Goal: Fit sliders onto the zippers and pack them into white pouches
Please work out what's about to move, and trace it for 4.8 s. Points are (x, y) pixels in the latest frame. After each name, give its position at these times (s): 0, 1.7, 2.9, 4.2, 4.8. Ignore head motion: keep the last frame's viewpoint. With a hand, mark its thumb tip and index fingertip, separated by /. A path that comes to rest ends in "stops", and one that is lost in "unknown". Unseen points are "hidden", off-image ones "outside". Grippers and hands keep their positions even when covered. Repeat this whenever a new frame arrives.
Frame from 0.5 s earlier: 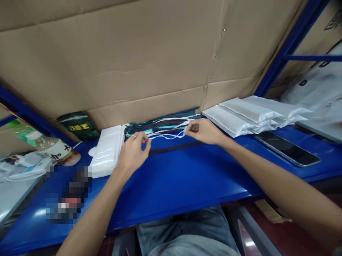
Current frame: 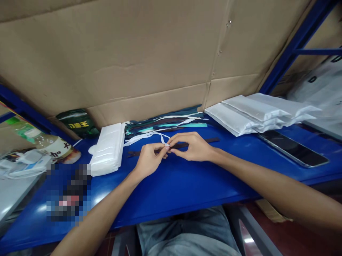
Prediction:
white zipper: (158, 136) (181, 146) stops
white zipper: (163, 127) (163, 127) (165, 137) (168, 119) (169, 138)
left hand: (171, 147)/(172, 151) (136, 147)/(127, 151) (169, 149)/(169, 150) unknown
right hand: (172, 150)/(170, 151) (207, 126)/(219, 126) (172, 150)/(170, 151) (207, 114)/(206, 115) (175, 146)/(169, 146)

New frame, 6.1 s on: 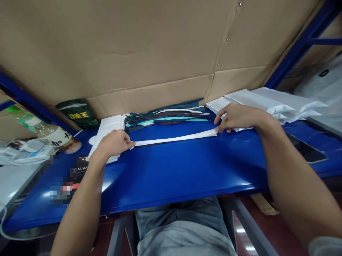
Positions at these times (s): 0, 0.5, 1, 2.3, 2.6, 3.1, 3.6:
navy zipper: hidden (176, 122) (174, 122) (176, 130) (176, 129) (173, 118) (169, 119)
left hand: (135, 144)/(128, 147) (151, 125)/(149, 122) (158, 119)/(159, 119) (175, 131)/(176, 132) (178, 132)/(176, 131) (152, 122)/(152, 123) (143, 123)/(142, 118)
right hand: (214, 130)/(216, 126) (203, 122)/(209, 121) (192, 124)/(192, 125) (176, 134)/(175, 135) (178, 130)/(178, 133) (197, 117)/(196, 119) (197, 118)/(199, 120)

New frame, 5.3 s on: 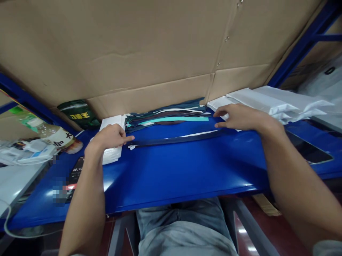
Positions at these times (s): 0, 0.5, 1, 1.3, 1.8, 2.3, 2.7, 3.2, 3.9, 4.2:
navy zipper: hidden hidden (166, 116) (168, 122) (172, 124) (173, 127) (172, 126) (163, 115) (167, 128) (170, 129)
left hand: (133, 138)/(124, 144) (135, 124)/(133, 122) (140, 119)/(138, 119) (166, 131)/(166, 131) (175, 136)/(175, 130) (176, 136)/(176, 133) (162, 131)/(166, 129) (122, 120)/(121, 116) (170, 136)/(171, 138) (166, 135)/(166, 137)

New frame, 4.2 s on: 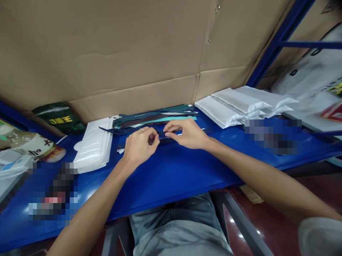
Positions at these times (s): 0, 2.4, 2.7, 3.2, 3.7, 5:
navy zipper: (159, 130) (161, 144) stops
gray-teal zipper: hidden (152, 118) (160, 130) (157, 116) (151, 126) (162, 138)
left hand: (156, 137)/(155, 139) (137, 123)/(137, 121) (163, 138)/(163, 138) (134, 123)/(133, 122) unknown
right hand: (168, 134)/(165, 132) (179, 129)/(176, 128) (165, 141)/(165, 141) (181, 120)/(181, 123) (181, 125)/(181, 127) (212, 121)/(210, 117)

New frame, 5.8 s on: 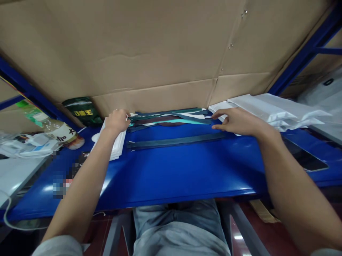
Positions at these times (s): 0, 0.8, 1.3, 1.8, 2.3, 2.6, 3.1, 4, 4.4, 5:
dark green zipper: (163, 116) (162, 118) (174, 124) (169, 118) (164, 120) (169, 124) (173, 127) (174, 129) (174, 129) (171, 120)
left hand: (130, 122)/(129, 117) (158, 123)/(156, 124) (176, 139)/(177, 139) (140, 118)/(139, 119) (133, 118)/(129, 108) (172, 135)/(173, 133) (176, 135)/(175, 139) (179, 139)/(174, 137) (176, 136)/(174, 134) (121, 121)/(117, 112)

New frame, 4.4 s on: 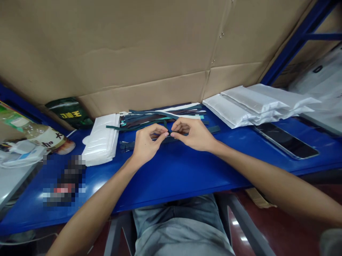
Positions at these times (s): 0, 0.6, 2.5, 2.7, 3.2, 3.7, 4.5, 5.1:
dark green zipper: (167, 127) (163, 118) (166, 139) stops
slate blue zipper: hidden (153, 112) (162, 111) (168, 115) (173, 131) (171, 131) (156, 122) (164, 132)
left hand: (169, 134)/(167, 132) (111, 121)/(106, 112) (139, 109)/(140, 106) (154, 119)/(154, 115) (172, 138)/(171, 133) (171, 135)/(170, 138) (118, 117)/(111, 111) (169, 141)/(167, 145)
right hand: (171, 136)/(173, 132) (214, 117)/(217, 112) (190, 122)/(195, 124) (180, 128)/(180, 128) (172, 135)/(175, 140) (173, 135)/(176, 140) (195, 118)/(196, 120) (172, 140)/(172, 137)

